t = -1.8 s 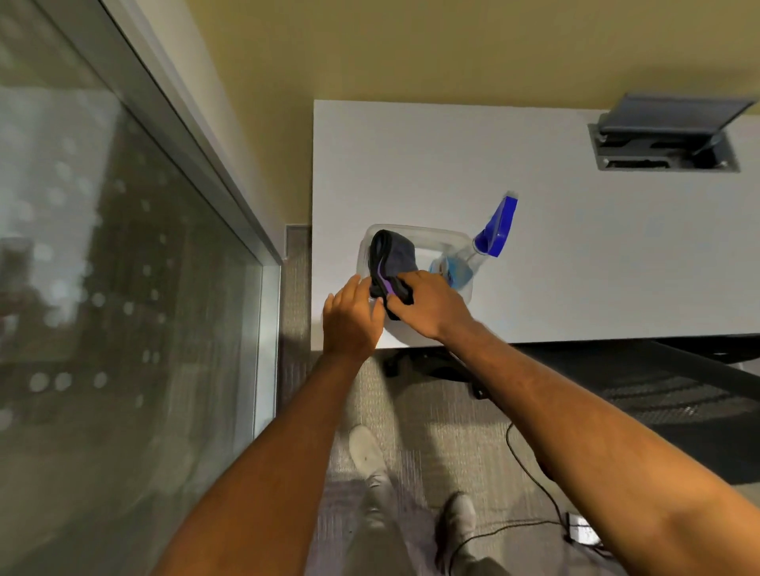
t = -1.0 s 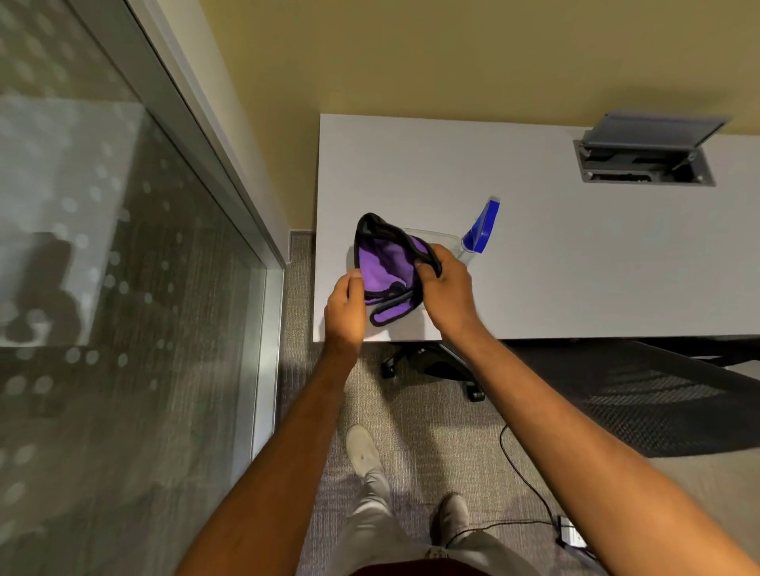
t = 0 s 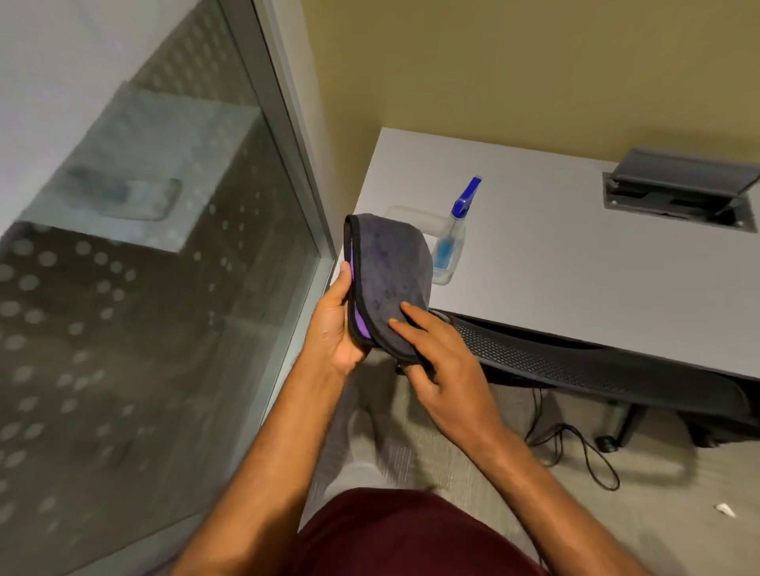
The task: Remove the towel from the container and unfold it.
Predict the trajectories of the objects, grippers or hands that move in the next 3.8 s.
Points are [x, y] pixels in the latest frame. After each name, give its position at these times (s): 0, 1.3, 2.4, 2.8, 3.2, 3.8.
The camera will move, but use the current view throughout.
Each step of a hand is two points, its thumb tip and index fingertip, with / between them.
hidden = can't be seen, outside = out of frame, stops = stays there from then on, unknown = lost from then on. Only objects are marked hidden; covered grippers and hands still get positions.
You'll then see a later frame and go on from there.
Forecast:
gray and purple towel: [387, 283] [342, 401] [307, 369] [330, 377] [319, 346] [326, 337]
left hand: [354, 264]/[388, 268] [331, 371]/[346, 345] [283, 336]/[288, 314] [280, 314]/[323, 316] [263, 316]/[299, 313] [293, 313]/[304, 299]
right hand: [408, 359]/[396, 317] [352, 403]/[342, 366] [378, 278]/[367, 273] [363, 325]/[352, 326] [375, 304]/[367, 296] [403, 285]/[397, 280]

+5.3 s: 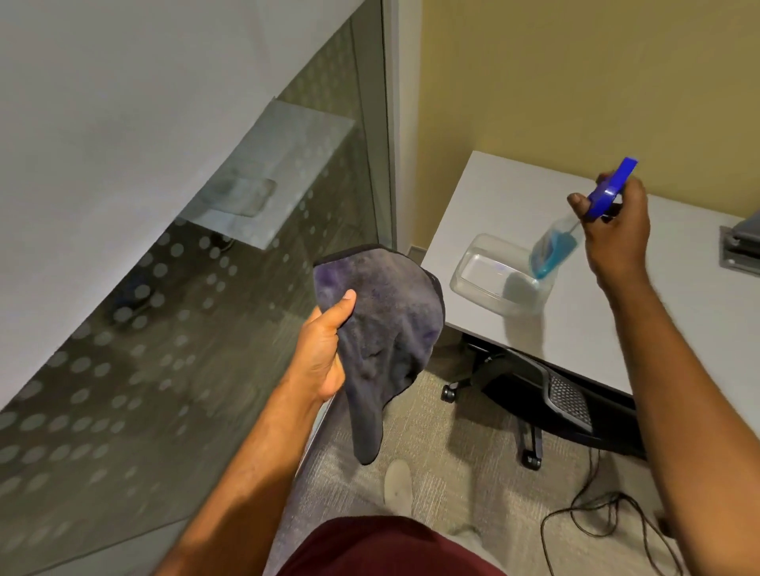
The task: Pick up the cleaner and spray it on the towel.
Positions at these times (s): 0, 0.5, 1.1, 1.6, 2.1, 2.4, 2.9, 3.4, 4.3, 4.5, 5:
gray and purple towel: [380, 330] [352, 294] [352, 316] [357, 321] [346, 315] [346, 314] [344, 310] [342, 310] [386, 343] [383, 343] [377, 334]
clear spray bottle with blue trigger head: [568, 235] [460, 376] [458, 423] [470, 419] [490, 424] [465, 439] [461, 459] [493, 405] [551, 253] [540, 268] [541, 277]
left hand: [356, 297]/[363, 288] [315, 253]/[332, 247] [311, 267]/[329, 258] [316, 275]/[332, 264] [302, 272]/[325, 262] [302, 267]/[328, 259] [292, 260]/[327, 259] [294, 263]/[326, 260] [363, 309]/[373, 305] [361, 313]/[371, 308] [353, 305]/[365, 300]
right hand: [575, 191]/[598, 183] [447, 246]/[425, 290] [401, 306]/[412, 345] [449, 290]/[434, 336] [483, 292]/[461, 334] [430, 322]/[429, 358] [403, 348]/[423, 385] [521, 281]/[486, 306] [567, 196]/[590, 199] [553, 218]/[577, 218] [548, 239]/[587, 227]

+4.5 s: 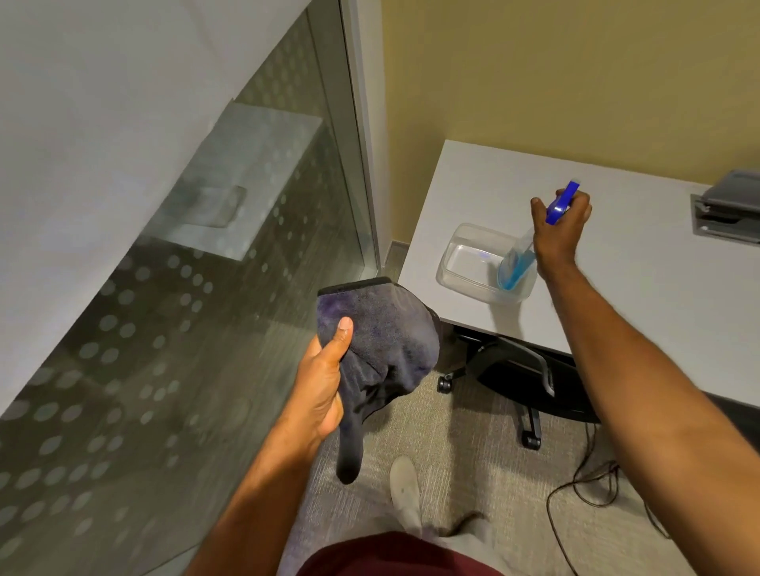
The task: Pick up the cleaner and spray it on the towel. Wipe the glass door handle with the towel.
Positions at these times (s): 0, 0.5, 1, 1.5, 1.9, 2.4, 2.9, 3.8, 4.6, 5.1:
gray and purple towel: [376, 350] [369, 341] [361, 342] [327, 509] outside outside outside outside outside outside
left hand: [350, 321]/[359, 315] [341, 313]/[353, 307] [324, 317]/[333, 309] [240, 474]/[255, 445] outside outside outside unknown
right hand: [535, 204]/[558, 202] [531, 225]/[568, 210] [460, 261]/[460, 259] [351, 495]/[351, 426] outside outside outside outside outside outside

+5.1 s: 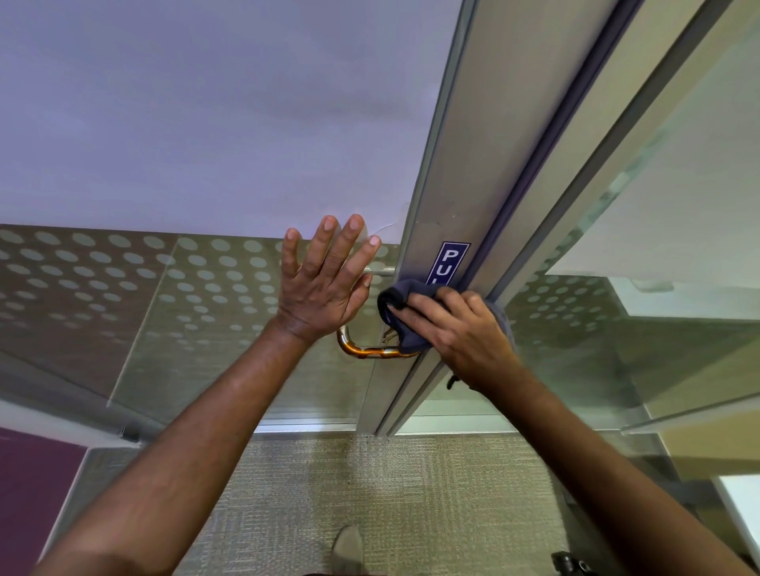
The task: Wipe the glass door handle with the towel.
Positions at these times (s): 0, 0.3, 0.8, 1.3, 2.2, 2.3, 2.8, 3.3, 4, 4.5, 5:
gray and purple towel: [416, 314] [426, 289] [428, 279] [425, 299] [422, 311] [424, 296] [443, 313] [422, 308] [416, 341] [404, 374] [397, 361]
right hand: [434, 319]/[403, 296] [434, 296]/[426, 274] [443, 280]/[434, 266] [438, 304]/[431, 287] [437, 310]/[430, 298] [440, 296]/[433, 285] [479, 319]/[445, 300] [444, 325]/[431, 279] [441, 366]/[428, 309] [411, 381]/[406, 323] [392, 368]/[396, 345]

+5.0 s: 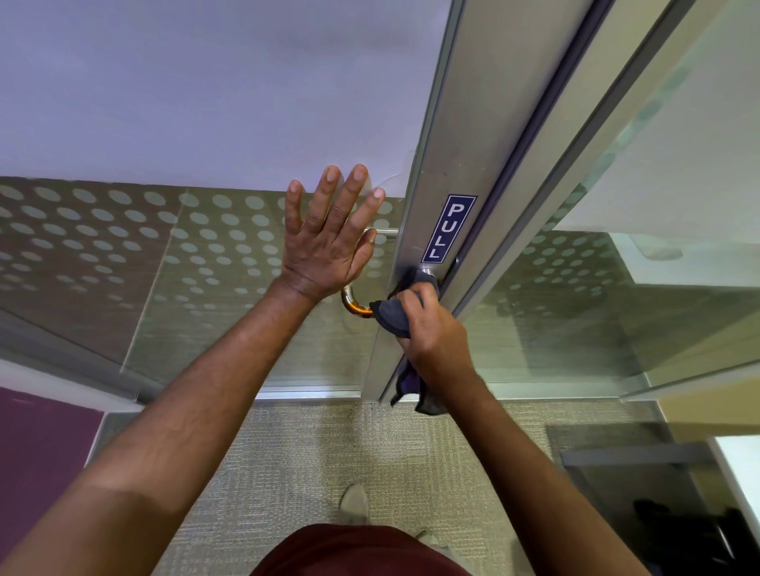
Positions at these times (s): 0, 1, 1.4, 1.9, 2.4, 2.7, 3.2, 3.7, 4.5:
gray and purple towel: [401, 321] [393, 315] [391, 324] [387, 319] [378, 323] [379, 320] [378, 322] [366, 307] [364, 307]
right hand: [396, 327]/[401, 305] [412, 308]/[404, 298] [409, 334]/[402, 285] [407, 321]/[396, 296] [399, 321]/[392, 302] [401, 317]/[392, 304] [403, 318]/[395, 304] [363, 326]/[366, 294] [366, 324]/[362, 286]

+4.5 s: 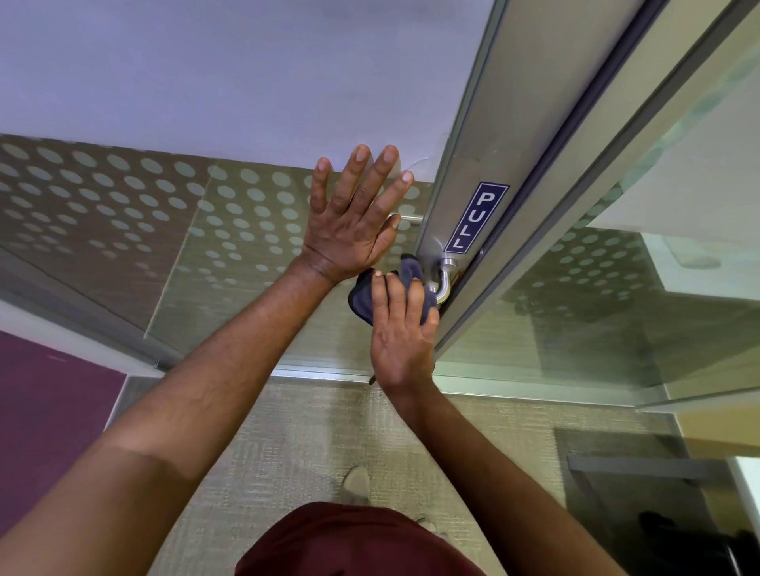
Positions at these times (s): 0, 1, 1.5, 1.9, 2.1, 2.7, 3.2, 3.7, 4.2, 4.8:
gray and purple towel: [382, 292] [380, 291] [402, 311] [391, 380] [429, 329] [433, 341] [393, 291] [409, 312] [387, 349] [347, 344]
right hand: [383, 310]/[382, 271] [370, 312]/[372, 276] [371, 306]/[360, 283] [370, 293]/[364, 289] [378, 305]/[365, 277] [376, 303]/[366, 277] [386, 313]/[364, 274] [424, 332]/[422, 274] [412, 325]/[440, 287] [360, 331]/[351, 297]

